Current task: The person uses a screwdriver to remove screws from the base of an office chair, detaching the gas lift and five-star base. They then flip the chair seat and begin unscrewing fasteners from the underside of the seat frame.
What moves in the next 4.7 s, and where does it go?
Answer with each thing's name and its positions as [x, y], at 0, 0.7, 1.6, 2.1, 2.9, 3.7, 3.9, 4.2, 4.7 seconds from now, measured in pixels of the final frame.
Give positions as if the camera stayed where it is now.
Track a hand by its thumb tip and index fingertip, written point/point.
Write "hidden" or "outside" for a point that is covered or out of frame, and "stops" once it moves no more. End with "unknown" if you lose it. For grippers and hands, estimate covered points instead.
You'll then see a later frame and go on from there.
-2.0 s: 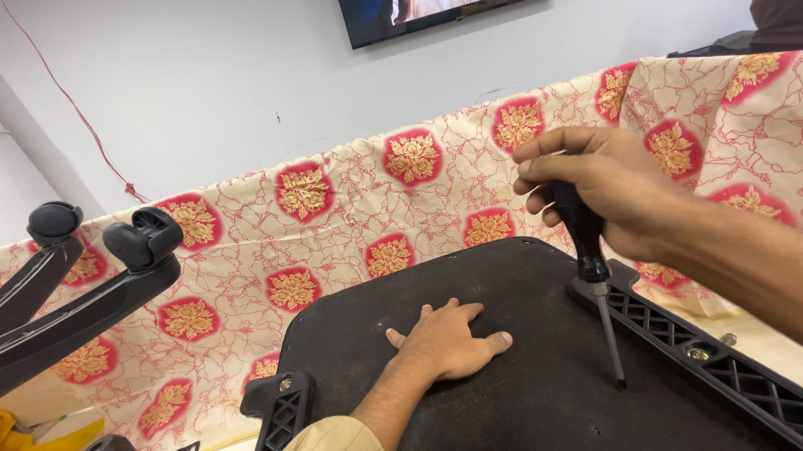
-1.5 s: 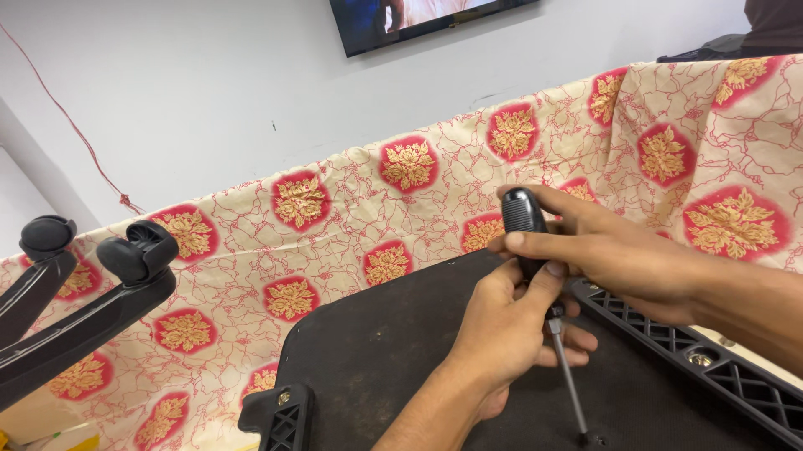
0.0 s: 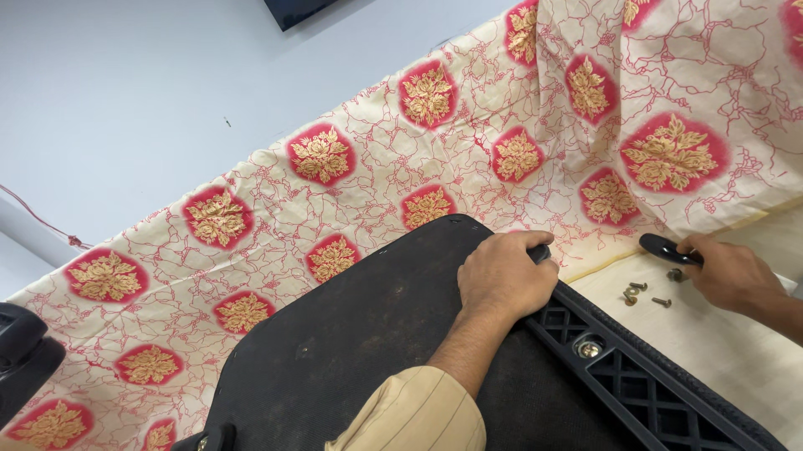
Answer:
black-handled screwdriver: [703, 263] [714, 286] stops
black office chair seat with backrest and armrests: [427, 363] [427, 363] [427, 363] [427, 363] [442, 382] outside outside outside outside
left hand: [554, 265]/[551, 239] [563, 265]/[558, 239] [560, 261]/[538, 237] [546, 260]/[525, 237] [620, 444]/[619, 337] outside outside outside outside
right hand: [691, 270]/[687, 252] [658, 305]/[659, 288] [642, 357]/[629, 308] [631, 323]/[629, 302] [617, 288]/[589, 333] [597, 302]/[573, 334] [591, 301]/[569, 333] [568, 277]/[554, 307] [628, 299]/[586, 353]

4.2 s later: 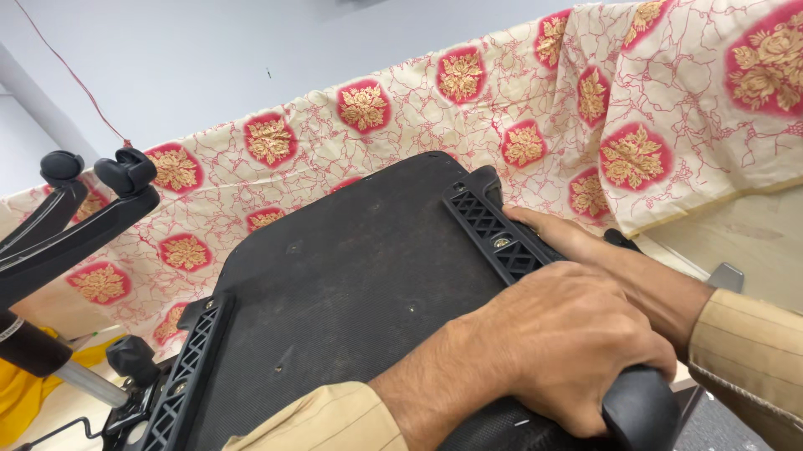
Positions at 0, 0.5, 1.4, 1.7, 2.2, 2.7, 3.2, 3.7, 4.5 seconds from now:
black office chair seat with backrest and armrests: [370, 319] [384, 354] [444, 352] [404, 285] [340, 254] [308, 269] [338, 256] [345, 278] [341, 288]
left hand: [596, 418]/[664, 379] [539, 355]/[586, 308] [446, 178]/[493, 119] [151, 6]/outside unknown
right hand: [500, 209]/[488, 233] [512, 192]/[483, 228] [560, 212]/[541, 221] [512, 53]/[516, 60] outside outside [11, 266]/[41, 212] [135, 421]/[120, 408] [512, 292]/[527, 256]

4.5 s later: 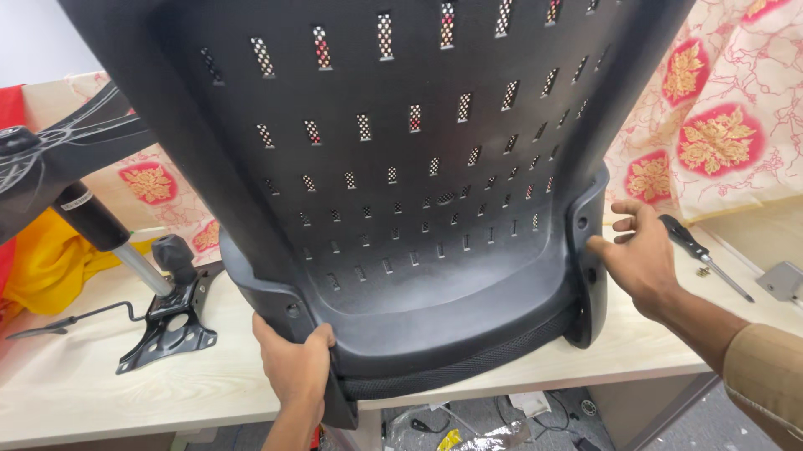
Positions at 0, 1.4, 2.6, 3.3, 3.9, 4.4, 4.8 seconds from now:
black-handled screwdriver: [703, 254] [703, 254] [778, 258] hidden outside outside outside
black office chair seat with backrest and armrests: [420, 213] [420, 196] [435, 207] [422, 213] stops
left hand: [332, 337]/[260, 315] [466, 311]/[451, 252] [541, 342]/[531, 307] [689, 313]/[682, 268] [598, 270]/[589, 259] [623, 294]/[580, 256] [614, 290]/[573, 255]
right hand: [592, 246]/[614, 216] [630, 278]/[626, 268] [710, 282]/[716, 288] [732, 248]/[715, 260] [631, 310]/[607, 322] [655, 344]/[626, 357] [656, 343]/[623, 352]

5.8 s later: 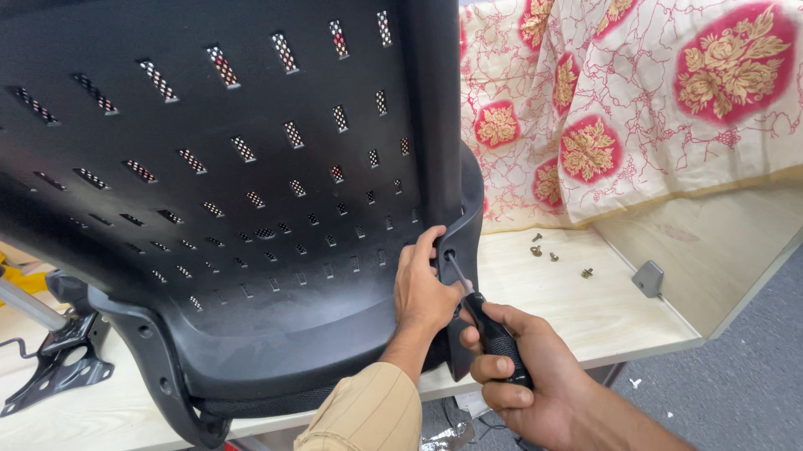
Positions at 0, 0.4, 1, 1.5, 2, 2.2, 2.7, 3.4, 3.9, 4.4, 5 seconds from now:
black-handled screwdriver: [477, 308] [477, 312] [477, 310] [484, 299] [483, 306] [492, 313] [481, 296] [483, 301] [486, 298] [488, 299] [490, 293]
left hand: [472, 287]/[443, 228] [479, 273]/[431, 253] [475, 275]/[434, 263] [471, 278]/[434, 264] [466, 280]/[435, 264] [465, 279]/[434, 263] [463, 278]/[434, 262] [465, 282]/[434, 263] [466, 282]/[438, 237] [450, 282]/[470, 187] [447, 217]/[459, 184]
right hand: [489, 311]/[479, 326] [489, 310]/[468, 331] [485, 311]/[471, 336] [501, 304]/[471, 313] [492, 316]/[479, 327] [486, 321]/[484, 327] [499, 295]/[476, 303] [491, 301]/[474, 307] [502, 290]/[487, 302] [504, 300]/[483, 309] [513, 294]/[488, 308]

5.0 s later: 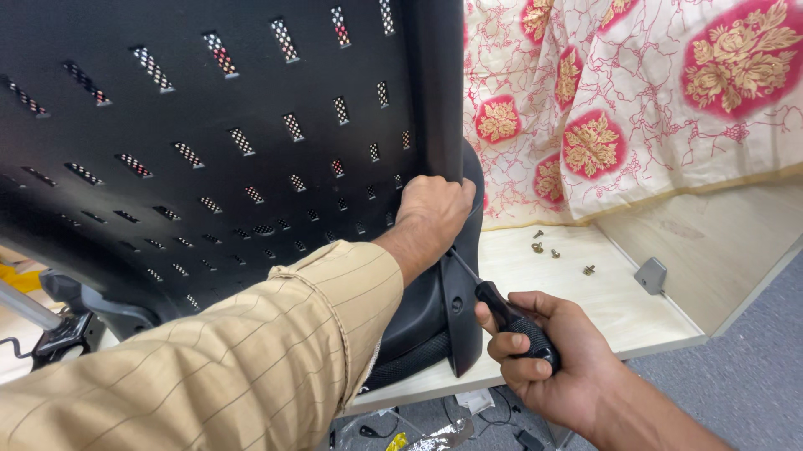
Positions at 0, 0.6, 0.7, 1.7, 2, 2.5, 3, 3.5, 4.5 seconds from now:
black-handled screwdriver: [489, 297] [484, 303] [480, 304] [482, 296] [481, 302] [478, 303] [481, 303] [472, 298] [478, 297]
left hand: [445, 220]/[457, 185] [447, 231]/[465, 179] [446, 232]/[463, 179] [343, 148]/[369, 121] [379, 275]/[389, 245] [430, 356]/[420, 281] [428, 350]/[425, 287] [424, 350]/[422, 289] [423, 343]/[419, 288]
right hand: [513, 298]/[487, 313] [492, 303]/[489, 319] [487, 311]/[485, 320] [509, 298]/[479, 308] [507, 314]/[482, 317] [500, 315]/[469, 314] [488, 301]/[482, 328] [482, 303]/[467, 312] [487, 295]/[482, 316]

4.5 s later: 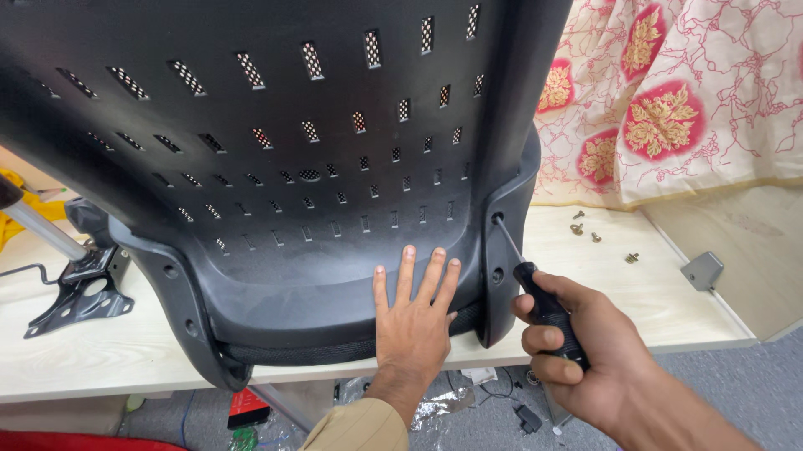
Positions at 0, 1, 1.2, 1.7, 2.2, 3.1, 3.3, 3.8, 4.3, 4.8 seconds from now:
right hand: [539, 277]/[532, 299] [533, 271]/[521, 288] [530, 286]/[525, 291] [571, 285]/[533, 279] [541, 274]/[527, 286] [561, 271]/[531, 281] [553, 276]/[537, 291] [557, 270]/[534, 264] [546, 275]/[529, 289] [533, 297]/[548, 276]

